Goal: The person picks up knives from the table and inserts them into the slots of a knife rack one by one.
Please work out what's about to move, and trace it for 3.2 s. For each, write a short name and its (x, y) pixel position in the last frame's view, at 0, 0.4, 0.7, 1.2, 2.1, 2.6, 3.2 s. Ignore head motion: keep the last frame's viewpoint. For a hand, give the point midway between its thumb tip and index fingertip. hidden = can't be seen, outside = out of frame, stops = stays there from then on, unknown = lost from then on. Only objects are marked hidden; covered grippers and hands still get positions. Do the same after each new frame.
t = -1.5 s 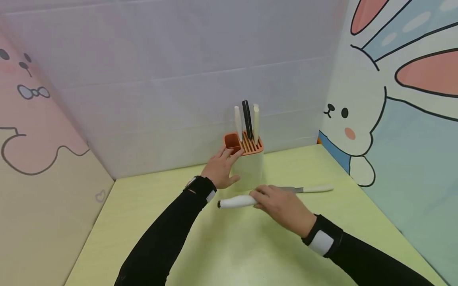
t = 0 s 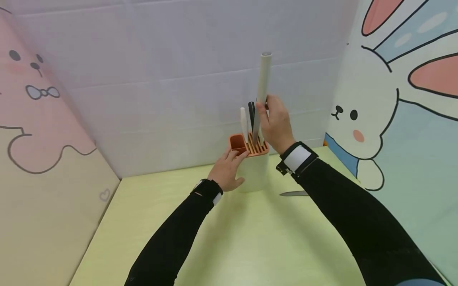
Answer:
large knife with thick white handle: (263, 86) (261, 90) (255, 100) (250, 117) (246, 126) stops
right hand: (257, 102) (256, 105) (252, 116) (250, 134) (249, 141) (249, 133) (253, 135)

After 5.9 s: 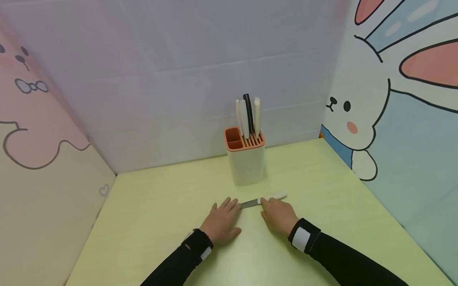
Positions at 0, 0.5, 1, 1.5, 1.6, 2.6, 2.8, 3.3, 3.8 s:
small paring knife with slim white handle: (259, 201) (256, 204) (257, 204) (257, 203) (256, 201) (259, 191) (259, 189) (260, 190) (273, 174)
left hand: (240, 217) (245, 219) (245, 220) (242, 217) (240, 214) (238, 208) (240, 207) (242, 209) (239, 202)
right hand: (262, 209) (269, 199) (271, 201) (271, 202) (271, 202) (277, 178) (272, 173) (261, 182) (275, 164)

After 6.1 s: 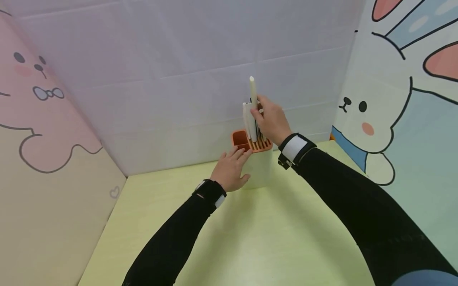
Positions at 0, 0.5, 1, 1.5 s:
small paring knife with slim white handle: (255, 106) (258, 122) (258, 128) (258, 130)
right hand: (252, 104) (255, 124) (256, 132) (255, 140)

